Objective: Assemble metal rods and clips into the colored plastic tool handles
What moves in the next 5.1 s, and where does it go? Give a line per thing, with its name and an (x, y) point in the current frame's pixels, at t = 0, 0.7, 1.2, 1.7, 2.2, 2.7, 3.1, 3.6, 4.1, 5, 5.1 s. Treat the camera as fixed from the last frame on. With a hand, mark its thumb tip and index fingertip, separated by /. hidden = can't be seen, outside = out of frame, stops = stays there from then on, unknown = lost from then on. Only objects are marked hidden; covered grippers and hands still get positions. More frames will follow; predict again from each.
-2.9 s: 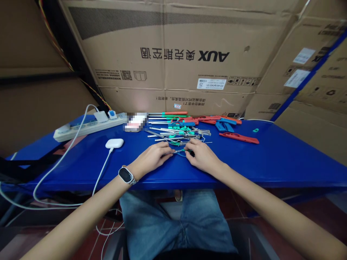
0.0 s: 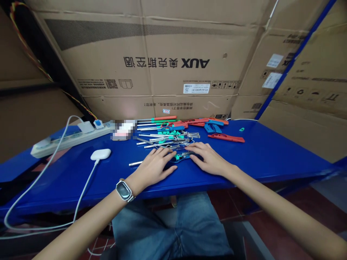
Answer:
blue plastic handle cover half: (177, 128) (177, 128) (173, 127) (166, 127) (178, 146) (179, 155) (178, 157) (177, 158) (178, 157) stops
left hand: (176, 166)/(177, 154) (180, 142)/(179, 142) (160, 133)/(160, 137) (160, 132)/(161, 132) (179, 154)/(180, 142) (172, 168)/(172, 151) (172, 170)/(171, 154) (173, 170)/(171, 155) (176, 165)/(173, 156) stops
right hand: (191, 156)/(184, 150) (199, 144)/(193, 141) (177, 130)/(174, 128) (173, 128)/(170, 126) (185, 149)/(177, 140) (182, 161)/(179, 153) (181, 163)/(178, 155) (180, 164)/(176, 154) (181, 162)/(177, 155) stops

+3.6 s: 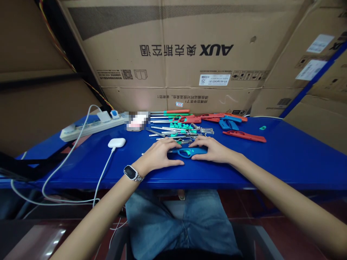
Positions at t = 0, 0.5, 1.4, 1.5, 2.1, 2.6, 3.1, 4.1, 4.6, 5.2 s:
blue lighter handle with metal rod: (185, 153) (186, 153) (189, 153) (188, 152) (184, 152) (182, 141) (159, 137) (170, 133) stops
blue plastic handle cover half: (190, 152) (191, 151) (194, 152) (194, 151) (188, 152) (185, 143) (155, 143) hidden hidden hidden
small green plastic collar: hidden hidden hidden hidden hidden hidden (189, 127) (202, 119) (203, 118) (198, 120)
left hand: (185, 164)/(183, 149) (188, 159)/(185, 149) (188, 157)/(186, 148) (187, 157)/(185, 148) (185, 155)/(182, 143) (184, 125)/(185, 137) (174, 117)/(169, 122) (180, 131)/(177, 136) stops
right hand: (192, 158)/(188, 148) (194, 156)/(189, 149) (193, 156)/(191, 149) (193, 157)/(192, 150) (192, 159)/(192, 150) (182, 150)/(182, 141) (187, 130)/(187, 130) (201, 116)/(200, 119) (205, 110)/(205, 118) (199, 115)/(199, 118)

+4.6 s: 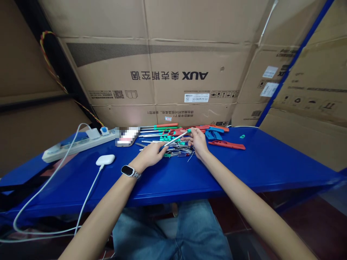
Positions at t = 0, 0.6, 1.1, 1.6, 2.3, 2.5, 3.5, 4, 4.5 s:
blue lighter handle with metal rod: (162, 148) (161, 148) (161, 148) (165, 149) (169, 147) (171, 147) (179, 145) (178, 147) (174, 147)
small green plastic collar: (189, 131) (184, 134) (184, 134) (189, 138) (184, 139) (176, 144) (187, 140) stops
left hand: (168, 147)/(166, 152) (168, 146)/(167, 151) (167, 147)/(165, 151) (169, 149)/(166, 152) (173, 148)/(171, 151) (174, 150)/(173, 146) (170, 151)/(169, 149) (171, 153)/(173, 150) (168, 152)/(169, 152)
right hand: (190, 124)/(191, 131) (184, 129)/(185, 132) (184, 130)/(189, 135) (191, 131)/(195, 142) (182, 132)/(186, 141) (174, 134)/(179, 145) (190, 130)/(190, 141) (188, 133)/(187, 144) unknown

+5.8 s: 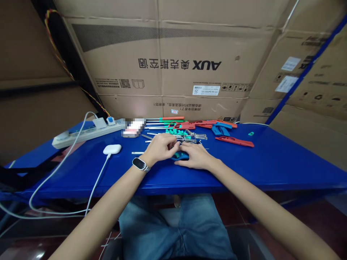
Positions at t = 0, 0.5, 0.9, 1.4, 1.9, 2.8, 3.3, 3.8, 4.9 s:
small green plastic collar: (171, 141) (167, 149) (163, 157) stops
small purple component with wire: hidden hidden hidden (190, 143) (179, 117) (173, 130) (173, 130) (183, 125) (194, 119)
left hand: (179, 142)/(172, 149) (180, 144)/(174, 150) (175, 148)/(173, 148) (169, 146)/(169, 141) (158, 145)/(157, 143) (158, 135)/(160, 136) (160, 132)/(160, 135) (165, 142)/(165, 140) (170, 145)/(165, 146)
right hand: (176, 163)/(176, 153) (197, 143)/(192, 144) (194, 147)/(192, 147) (191, 148)/(189, 145) (175, 121)/(178, 119) (167, 133)/(169, 131) (168, 133)/(169, 132) (178, 125)/(179, 126) (187, 118)/(188, 121)

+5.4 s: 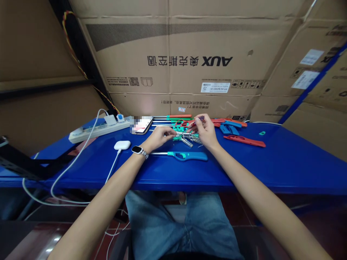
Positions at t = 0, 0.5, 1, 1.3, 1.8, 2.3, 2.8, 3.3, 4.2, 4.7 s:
small purple component with wire: (202, 118) (200, 120) (201, 120) (200, 120) (201, 120) (200, 122) (200, 122) (204, 122) (217, 120) (218, 119)
left hand: (176, 136)/(177, 135) (178, 138)/(179, 130) (179, 136)/(178, 129) (178, 136)/(178, 130) (179, 136)/(179, 130) (180, 137)/(181, 134) (179, 138)/(181, 135) (183, 139)/(184, 136) (195, 154)/(188, 147) (191, 150)/(193, 151)
right hand: (195, 117)/(195, 120) (195, 118)/(195, 121) (196, 116)/(197, 120) (194, 118)/(196, 121) (194, 118)/(196, 121) (193, 119)/(196, 122) (193, 119)/(196, 123) (195, 117)/(202, 124) (209, 112)/(214, 121) (211, 112)/(214, 121)

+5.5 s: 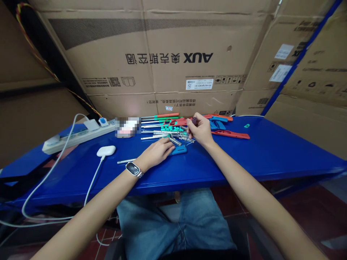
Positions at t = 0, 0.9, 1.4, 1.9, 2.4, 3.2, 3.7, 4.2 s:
small purple component with wire: (195, 121) (191, 123) (187, 127) (187, 121) (191, 123) (187, 123) (188, 126) (187, 127)
left hand: (175, 148)/(177, 148) (173, 146)/(175, 147) (194, 117)/(187, 120) (188, 119)/(186, 118) (192, 120)/(190, 121) (188, 121)/(190, 121) (193, 122)/(188, 123) (190, 120)/(187, 121)
right hand: (185, 119)/(194, 125) (181, 122)/(189, 129) (178, 125)/(182, 128) (183, 124)/(182, 130) (180, 128)/(186, 128) (182, 129)/(185, 129) (178, 130)/(187, 127) (176, 129)/(180, 130)

